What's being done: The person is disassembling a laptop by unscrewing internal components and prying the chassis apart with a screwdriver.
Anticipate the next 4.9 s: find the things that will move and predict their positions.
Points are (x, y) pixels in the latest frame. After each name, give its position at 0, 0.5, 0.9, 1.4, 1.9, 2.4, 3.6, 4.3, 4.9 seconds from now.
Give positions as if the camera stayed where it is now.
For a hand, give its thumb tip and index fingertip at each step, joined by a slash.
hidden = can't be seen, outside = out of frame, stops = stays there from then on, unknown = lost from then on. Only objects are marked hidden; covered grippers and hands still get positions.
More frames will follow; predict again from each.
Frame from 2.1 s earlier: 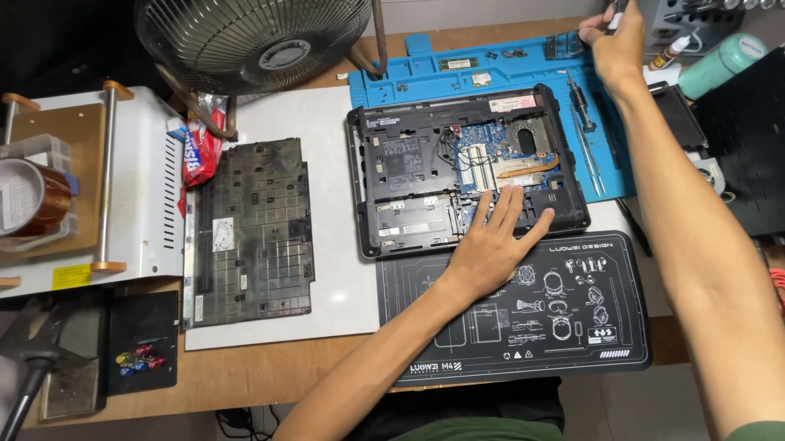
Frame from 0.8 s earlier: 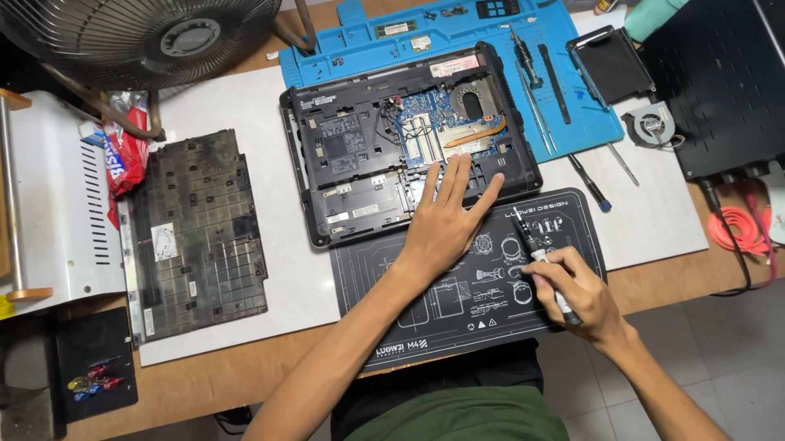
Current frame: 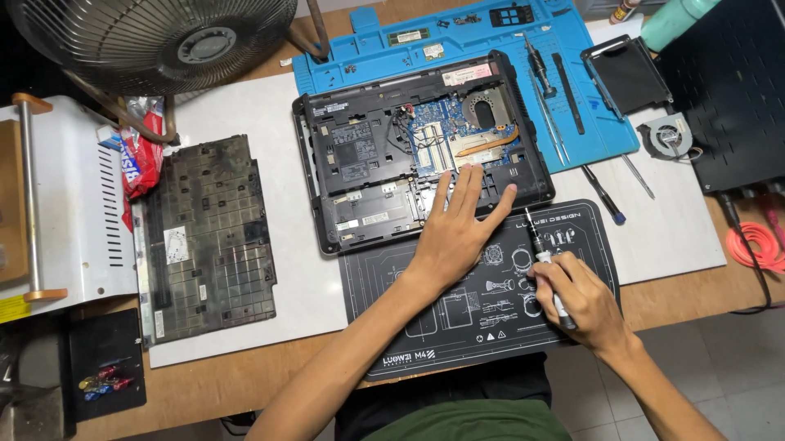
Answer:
black and white precision screwdriver: (548, 273) (548, 283) (592, 285) (535, 207) (535, 217) (593, 140) (606, 78) (609, 149) (612, 149)
small dark gray plastic corner cover: (543, 191) (543, 191) (543, 191) (543, 191) (539, 190) (615, 156) (521, 10) stops
left hand: (489, 214)/(512, 190) (477, 215)/(510, 189) (466, 218)/(510, 188) (473, 218)/(511, 186) (490, 216)/(509, 189) (477, 220)/(513, 186) (495, 226)/(514, 187) stops
right hand: (539, 274)/(531, 272) (537, 280)/(532, 277) (565, 265)/(573, 259) (516, 215)/(547, 205) (517, 227)/(540, 220) (565, 159)/(599, 163) (589, 76)/(597, 67) (580, 149)/(601, 142) (588, 153)/(608, 145)

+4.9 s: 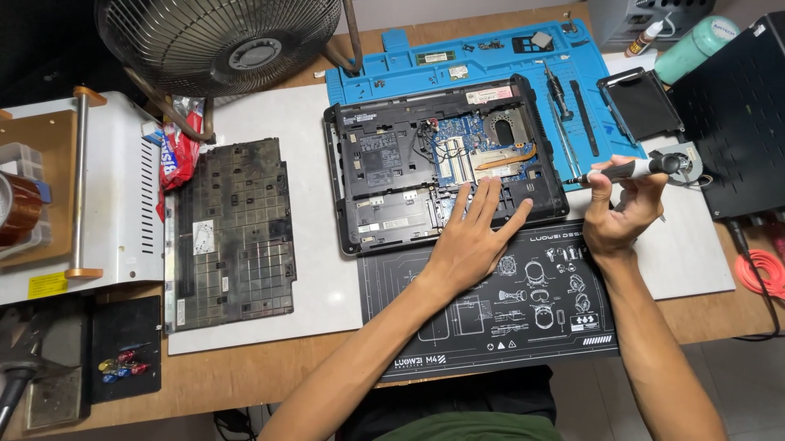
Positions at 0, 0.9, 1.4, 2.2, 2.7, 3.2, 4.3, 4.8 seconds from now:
black and white precision screwdriver: (623, 170) (616, 174) (612, 175) (614, 173) (615, 172) (616, 171) (620, 180) (626, 186)
right hand: (600, 172)/(620, 166) (604, 183)/(605, 166) (599, 185)/(600, 168) (599, 181)/(602, 166) (599, 178)/(607, 166) (593, 176)/(613, 165) (607, 185)/(603, 178) (614, 190)/(596, 188)

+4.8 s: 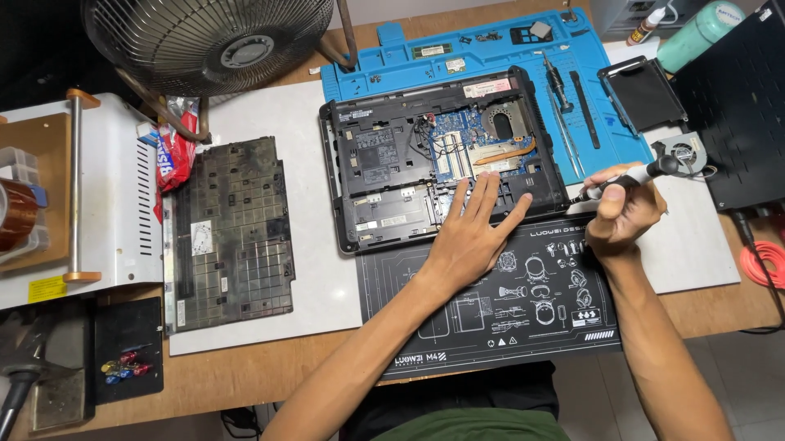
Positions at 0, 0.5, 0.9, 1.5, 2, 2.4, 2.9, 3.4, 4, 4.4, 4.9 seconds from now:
right hand: (615, 184)/(596, 182) (598, 179)/(606, 155) (592, 172)/(607, 151) (585, 194)/(609, 185) (599, 185)/(613, 175) (603, 181)/(614, 171) (607, 184)/(619, 165) (611, 181)/(629, 164) (616, 183)/(628, 164) (614, 185)/(628, 166) (602, 188)/(623, 167)

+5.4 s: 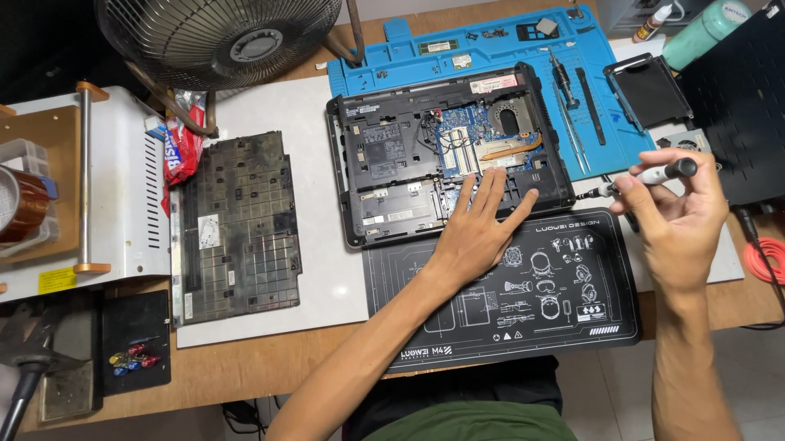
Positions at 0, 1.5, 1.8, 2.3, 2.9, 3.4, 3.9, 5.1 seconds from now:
black and white precision screwdriver: (640, 179) (637, 174) (641, 179) (647, 181) (609, 202) (612, 200) (610, 195) (543, 96)
left hand: (512, 225)/(535, 191) (512, 226)/(534, 192) (512, 226)/(534, 192) (524, 226)/(532, 191) (525, 225)/(524, 214) (520, 240)/(527, 218) (523, 226)/(519, 220) (514, 213)/(515, 212)
right hand: (624, 178)/(649, 161) (640, 179)/(661, 162) (632, 179)/(656, 165) (648, 181)/(661, 167) (607, 203)/(623, 190) (609, 200)/(627, 190) (613, 193)/(621, 182) (549, 122)/(549, 88)

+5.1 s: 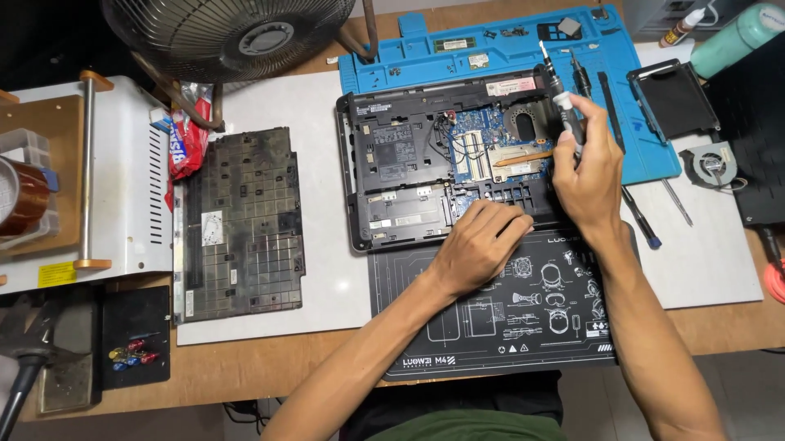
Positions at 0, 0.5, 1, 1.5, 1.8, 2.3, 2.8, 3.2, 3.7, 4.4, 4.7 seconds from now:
black and white precision screwdriver: (563, 104) (569, 112) (616, 99) (612, 99) (608, 100) (600, 103) (600, 103) (600, 102) (594, 104) (398, 156) (384, 165)
left hand: (527, 226)/(527, 223) (513, 218)/(524, 215) (485, 80)/(504, 63) (460, 43)/(466, 41) (385, 54)/(394, 56) (379, 84)/(380, 80) (388, 76)/(377, 78) (383, 64)/(374, 80) (379, 87)/(382, 93) (381, 93)/(381, 98) (378, 93)/(380, 98)
right hand: (568, 131)/(571, 96) (568, 131)/(575, 116) (612, 115)/(622, 101) (608, 117)/(617, 105) (603, 120)/(612, 106) (596, 123)/(606, 110) (595, 122)/(606, 109) (596, 122)/(605, 109) (592, 123)/(605, 108) (401, 179)/(406, 140) (376, 189)/(385, 155)

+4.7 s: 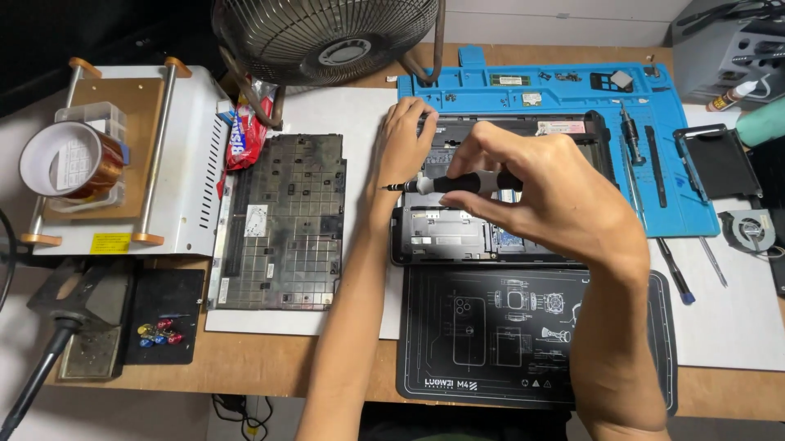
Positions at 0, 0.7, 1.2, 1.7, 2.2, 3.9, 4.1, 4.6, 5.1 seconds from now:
black and white precision screwdriver: (456, 184) (474, 172) (473, 169) (464, 167) (438, 174) (413, 161) (413, 164) (413, 163) (420, 162)
right hand: (445, 205)/(458, 174) (458, 192)/(469, 166) (455, 186)/(470, 162) (442, 187)/(465, 166) (420, 197)/(436, 174) (412, 184)/(407, 174) (404, 187)/(406, 172) stops

